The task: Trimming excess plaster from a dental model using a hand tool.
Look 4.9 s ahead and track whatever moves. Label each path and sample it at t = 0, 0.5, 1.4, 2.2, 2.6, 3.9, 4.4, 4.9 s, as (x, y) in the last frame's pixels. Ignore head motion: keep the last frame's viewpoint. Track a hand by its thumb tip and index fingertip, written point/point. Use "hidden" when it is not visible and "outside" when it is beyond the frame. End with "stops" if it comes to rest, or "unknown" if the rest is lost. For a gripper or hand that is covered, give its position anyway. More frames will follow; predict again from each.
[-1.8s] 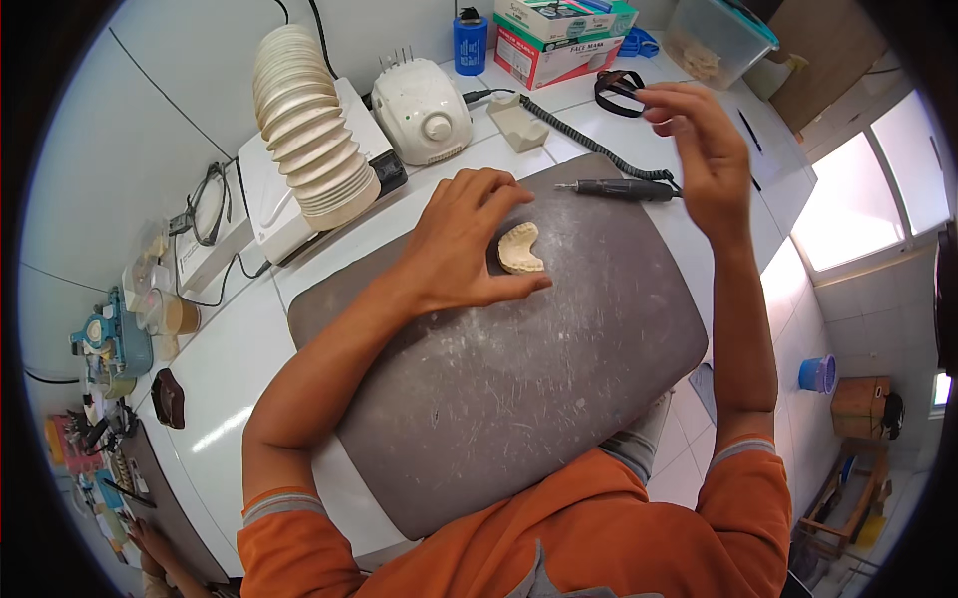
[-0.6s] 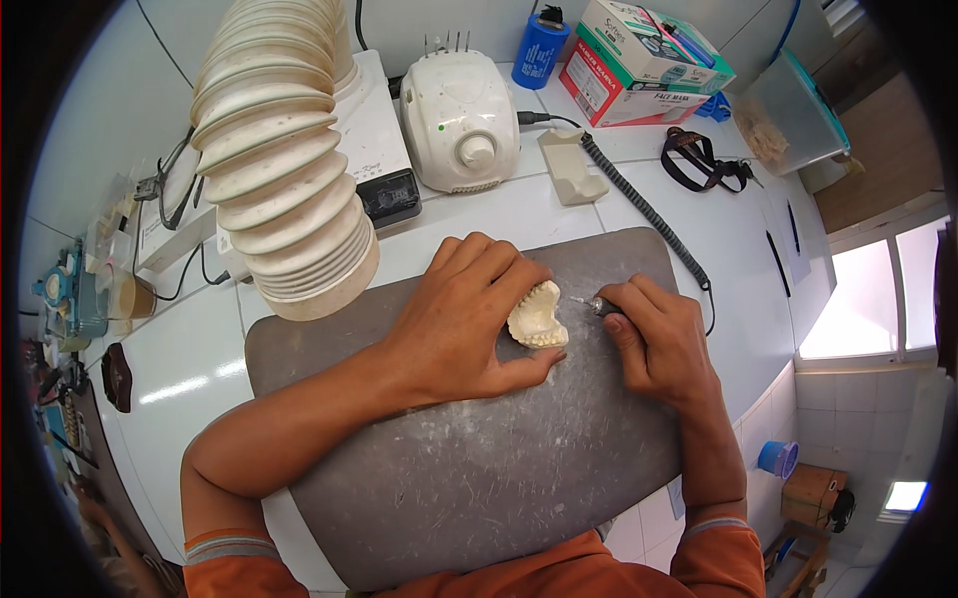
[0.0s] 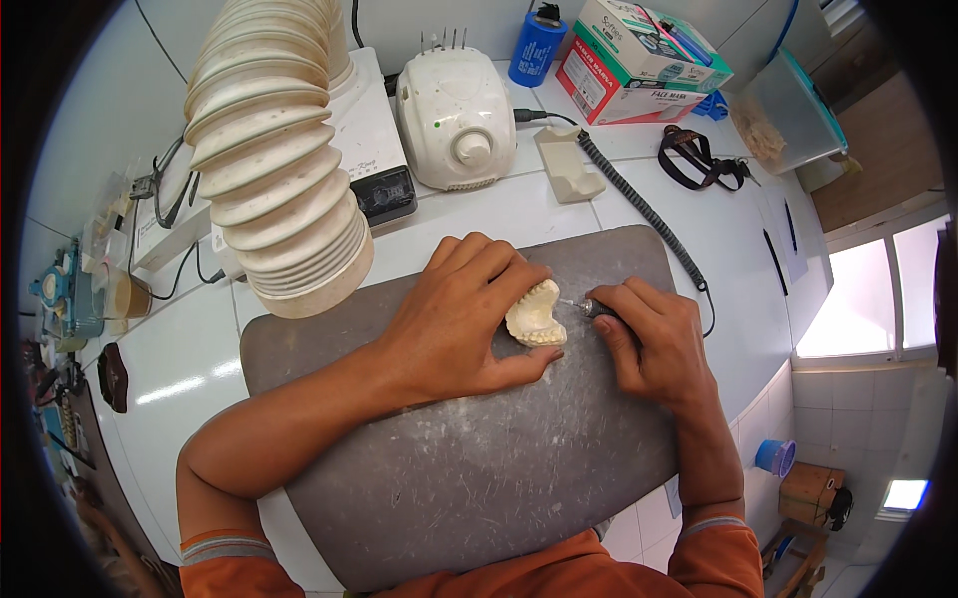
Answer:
cream plaster dental model: (533, 315) (536, 313) (520, 292) (519, 298) (522, 301) (541, 307) stops
black corded rotary handpiece: (605, 311) (610, 307) (590, 296) (596, 299) (596, 300) (617, 301) stops
left hand: (539, 357)/(544, 277) (542, 354)/(545, 277) (503, 335)/(534, 246) (502, 335)/(527, 258) (504, 336)/(528, 260) (538, 349)/(554, 264) stops

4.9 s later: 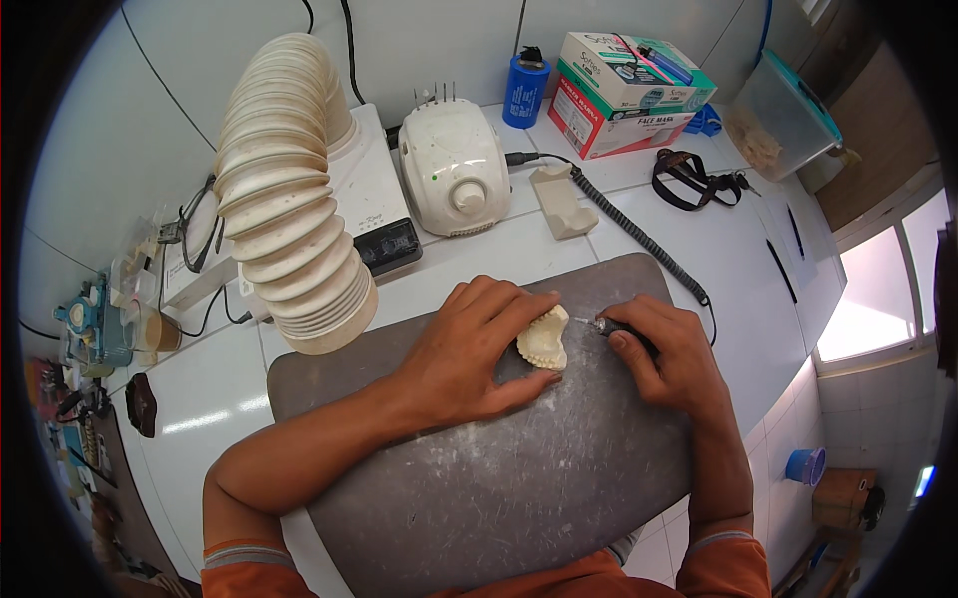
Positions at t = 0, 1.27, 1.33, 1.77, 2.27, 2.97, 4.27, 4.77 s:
black corded rotary handpiece: (621, 329) (620, 327) (621, 327) (622, 328) (622, 327) (620, 327) (607, 343) (604, 347)
right hand: (612, 338)/(608, 320) (613, 336)/(609, 319) (613, 336)/(609, 318) (612, 336)/(609, 317) (613, 336)/(609, 319) (613, 336)/(609, 319) (601, 350)/(600, 336) (599, 356)/(599, 343)

